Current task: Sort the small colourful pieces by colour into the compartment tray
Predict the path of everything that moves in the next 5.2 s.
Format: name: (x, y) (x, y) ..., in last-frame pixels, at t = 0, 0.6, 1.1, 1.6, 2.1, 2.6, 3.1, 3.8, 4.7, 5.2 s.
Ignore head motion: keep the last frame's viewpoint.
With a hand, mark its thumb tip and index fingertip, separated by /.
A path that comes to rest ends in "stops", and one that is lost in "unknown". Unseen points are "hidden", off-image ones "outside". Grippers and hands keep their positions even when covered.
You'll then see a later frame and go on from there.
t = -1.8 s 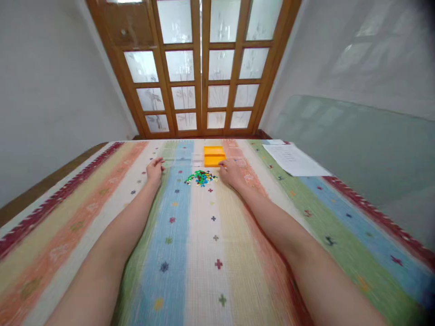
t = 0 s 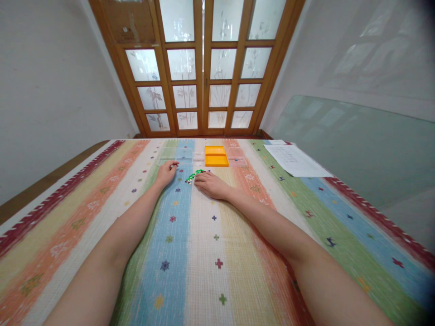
small blue piece: hidden hidden (203, 175) (207, 170) (207, 170) (207, 171) (226, 159) (240, 160) stops
left hand: (176, 167)/(179, 164) (177, 168)/(181, 165) (177, 168)/(181, 165) (178, 168)/(182, 166) (178, 169)/(181, 166) (178, 169)/(182, 166) (178, 169)/(182, 167) (179, 169)/(182, 167) (188, 178)/(193, 177) (187, 174)/(189, 174)
right hand: (198, 187)/(192, 186) (198, 187)/(194, 186) (204, 177)/(201, 178) (209, 173)/(206, 174) (210, 174)/(205, 173) (210, 174)/(206, 174) (228, 162)/(224, 161) (243, 158)/(240, 154) (224, 165)/(219, 163) (223, 166)/(219, 163)

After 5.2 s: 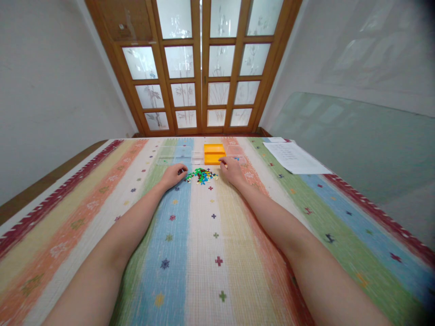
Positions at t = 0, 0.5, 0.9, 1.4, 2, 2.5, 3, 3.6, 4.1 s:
small green piece: (185, 170) (174, 160) (164, 159) stops
small yellow piece: hidden hidden hidden hidden hidden hidden hidden (194, 183) (220, 160)
left hand: (186, 173)/(188, 172) (175, 163)/(176, 163) (164, 161)/(164, 158) (165, 161)/(161, 154) (179, 168)/(182, 165) (185, 172)/(189, 171) (185, 172)/(189, 171) (187, 175)/(192, 174) (187, 175)/(190, 173)
right hand: (223, 164)/(218, 161) (222, 164)/(217, 162) (221, 165)/(217, 163) (221, 165)/(217, 164) (203, 178)/(199, 177) (197, 185)/(194, 177) (196, 191)/(192, 191) (196, 189)/(194, 191) (221, 162)/(219, 162)

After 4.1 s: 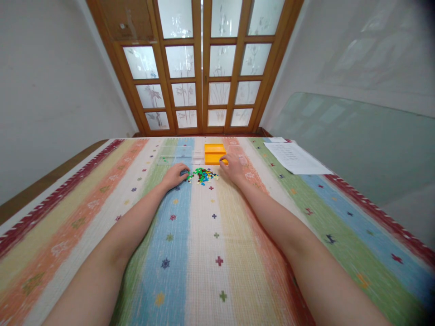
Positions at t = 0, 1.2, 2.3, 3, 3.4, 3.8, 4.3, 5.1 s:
small green piece: (188, 173) (167, 159) hidden (166, 162) stops
small blue piece: hidden hidden hidden hidden (203, 181) (211, 167) (241, 153) (238, 157)
left hand: (188, 175)/(191, 173) (167, 163)/(169, 159) (168, 164)/(165, 153) (178, 168)/(182, 163) (185, 173)/(189, 171) (190, 179)/(192, 177) (192, 180)/(193, 176) (185, 176)/(190, 174)
right hand: (222, 162)/(220, 162) (223, 162)/(222, 159) (223, 163)/(221, 161) (202, 186)/(204, 185) (204, 182)/(205, 183) (212, 167)/(211, 170) (243, 153)/(242, 154) (242, 155)/(240, 152)

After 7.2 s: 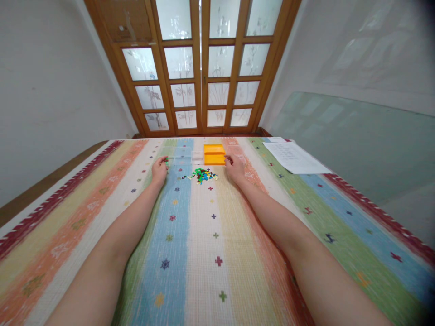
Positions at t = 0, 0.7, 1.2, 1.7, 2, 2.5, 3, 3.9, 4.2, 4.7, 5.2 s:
small green piece: hidden hidden hidden (186, 176) (186, 176) (183, 171) (174, 162) (163, 160) hidden hidden hidden
small blue piece: hidden hidden hidden hidden hidden hidden (204, 177) (205, 173) (205, 173) (220, 161) (235, 157)
right hand: (227, 160)/(224, 157) (227, 161)/(223, 158) (226, 161)/(223, 159) (223, 163)/(218, 161) (212, 170)/(209, 170) (204, 184)/(201, 185) (206, 180)/(205, 181) (207, 177)/(206, 178) (207, 177)/(205, 178) (222, 163)/(219, 163) (237, 157)/(234, 155)

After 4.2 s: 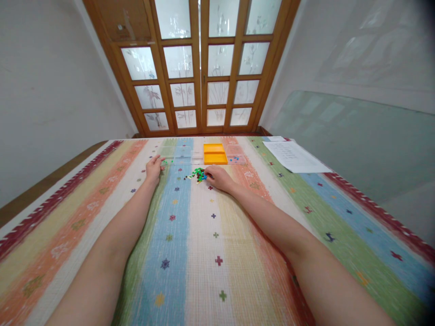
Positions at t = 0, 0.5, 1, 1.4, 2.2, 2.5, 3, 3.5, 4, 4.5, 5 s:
small blue piece: (205, 173) (220, 161) (234, 156) hidden hidden hidden hidden hidden hidden hidden hidden
small black piece: hidden hidden hidden hidden (185, 176) (185, 175) (179, 163) (175, 159) (180, 157) (180, 157) hidden
small yellow piece: hidden hidden hidden hidden hidden hidden hidden hidden (198, 179) (197, 178) (219, 160)
left hand: (163, 160)/(161, 155) (172, 166)/(175, 163) (179, 170)/(183, 170) (185, 175)/(188, 175) (185, 179)/(185, 178) (184, 180)/(184, 180) (180, 166)/(179, 164) (175, 162)/(175, 160) (177, 162)/(176, 155) (179, 165)/(180, 161) (184, 171)/(188, 171)
right hand: (207, 176)/(205, 177) (221, 163)/(219, 163) (236, 157)/(234, 155) (228, 160)/(225, 157) (211, 170)/(209, 171) (210, 170)/(209, 172) (211, 171)/(209, 172) (203, 178)/(202, 179) (200, 184)/(197, 183) (199, 183)/(198, 185) (221, 161)/(218, 161)

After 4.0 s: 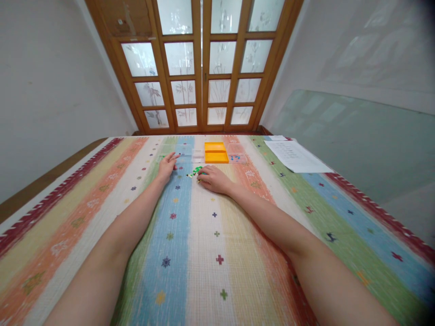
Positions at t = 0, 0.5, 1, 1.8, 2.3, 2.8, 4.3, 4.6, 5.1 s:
small yellow piece: (198, 177) (198, 176) (221, 159) hidden hidden hidden hidden hidden hidden
small black piece: hidden hidden hidden hidden hidden hidden (187, 173) (186, 169) (180, 160)
left hand: (178, 160)/(177, 153) (180, 163)/(181, 159) (185, 170)/(189, 169) (185, 171)/(190, 171) (184, 170)/(188, 169) (184, 170)/(188, 169) (185, 177)/(189, 177) (185, 172)/(187, 171) (179, 163)/(180, 161)
right hand: (201, 182)/(198, 182) (200, 182)/(198, 183) (222, 160)/(220, 160) (214, 165)/(210, 165) (189, 180)/(187, 178) (189, 176)/(188, 177) (208, 168)/(204, 168) stops

